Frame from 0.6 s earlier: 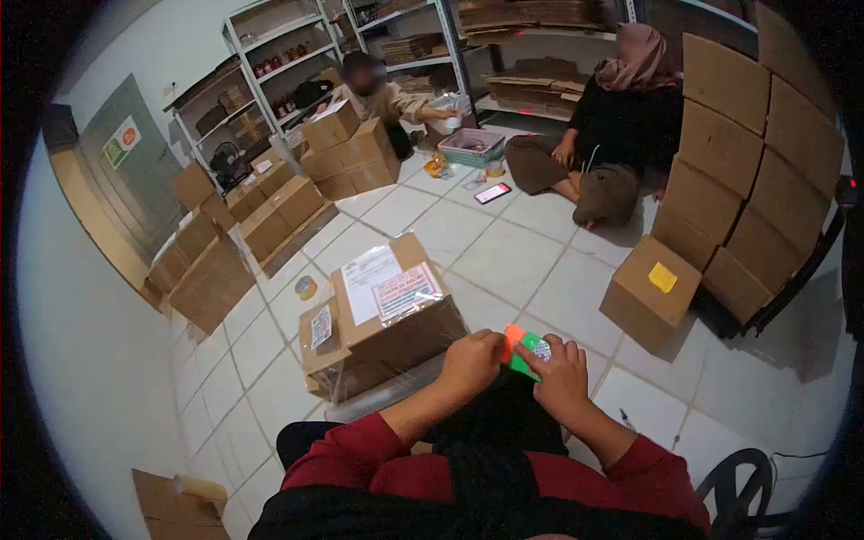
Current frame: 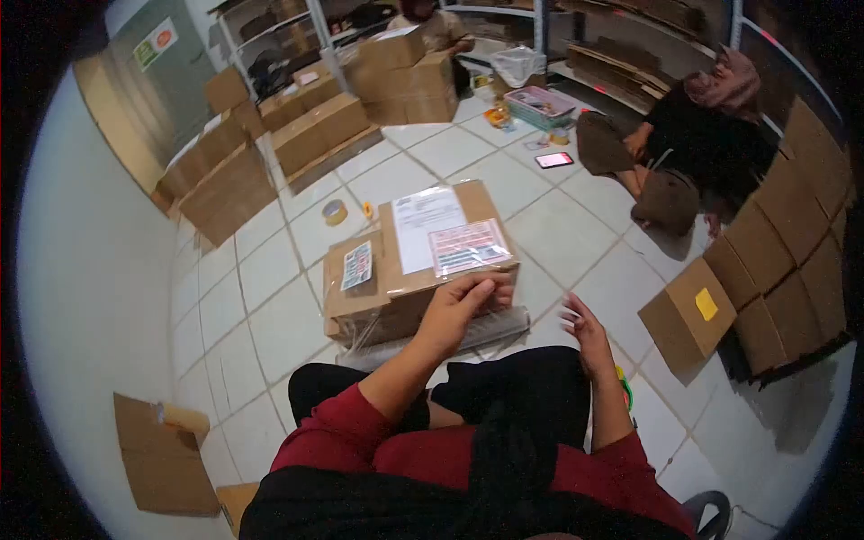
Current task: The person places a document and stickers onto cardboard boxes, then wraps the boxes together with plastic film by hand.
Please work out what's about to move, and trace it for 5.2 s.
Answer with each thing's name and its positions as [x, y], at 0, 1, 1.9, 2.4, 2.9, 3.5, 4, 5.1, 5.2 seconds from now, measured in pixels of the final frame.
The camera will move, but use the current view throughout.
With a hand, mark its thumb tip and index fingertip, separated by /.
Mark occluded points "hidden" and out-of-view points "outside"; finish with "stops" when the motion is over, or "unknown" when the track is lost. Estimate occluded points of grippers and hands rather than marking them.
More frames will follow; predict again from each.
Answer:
bundle of labeled cardboard boxes: [419, 263] [432, 270] [419, 278] [414, 277] [432, 273] [435, 275] [437, 278] [426, 272] [426, 272]
left hand: [488, 284]/[502, 281] [396, 243]/[396, 250] [395, 219]/[397, 222] [395, 220]/[393, 224] [402, 226]/[397, 233] [402, 234]/[401, 245] [403, 246]/[403, 256] [368, 209]/[363, 204] [361, 209]/[355, 202]
right hand: [572, 322]/[571, 299] [395, 144]/[399, 144] [395, 208]/[395, 204] [403, 217]/[403, 213] [387, 170]/[380, 152] [539, 199]/[542, 193] [538, 208]/[540, 205] [461, 196]/[466, 176] [465, 196]/[473, 175]

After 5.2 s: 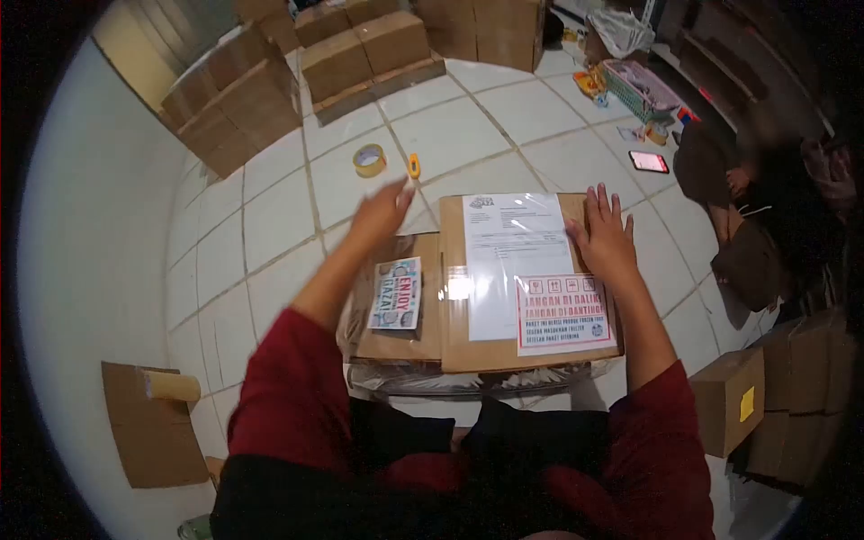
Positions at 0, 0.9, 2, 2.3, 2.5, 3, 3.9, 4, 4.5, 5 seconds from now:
bundle of labeled cardboard boxes: [486, 290] [486, 290] [472, 283] [478, 290] [478, 292] [473, 260] [469, 250] [469, 247] [464, 234] [460, 239]
left hand: [412, 197]/[404, 179] [318, 312]/[321, 306] [356, 340]/[356, 328] [365, 324]/[372, 322] [367, 323]/[380, 323] [360, 295]/[374, 301] [310, 262]/[342, 257] [312, 255]/[344, 254] [314, 231]/[346, 234] [313, 239]/[342, 236]
right hand: [577, 225]/[593, 193] [636, 337]/[643, 313] [600, 315]/[592, 310] [583, 307]/[576, 306] [584, 309]/[576, 309] [592, 289]/[584, 296] [584, 261]/[577, 268] [581, 258]/[574, 266] [535, 353]/[530, 354] [483, 319]/[479, 313]

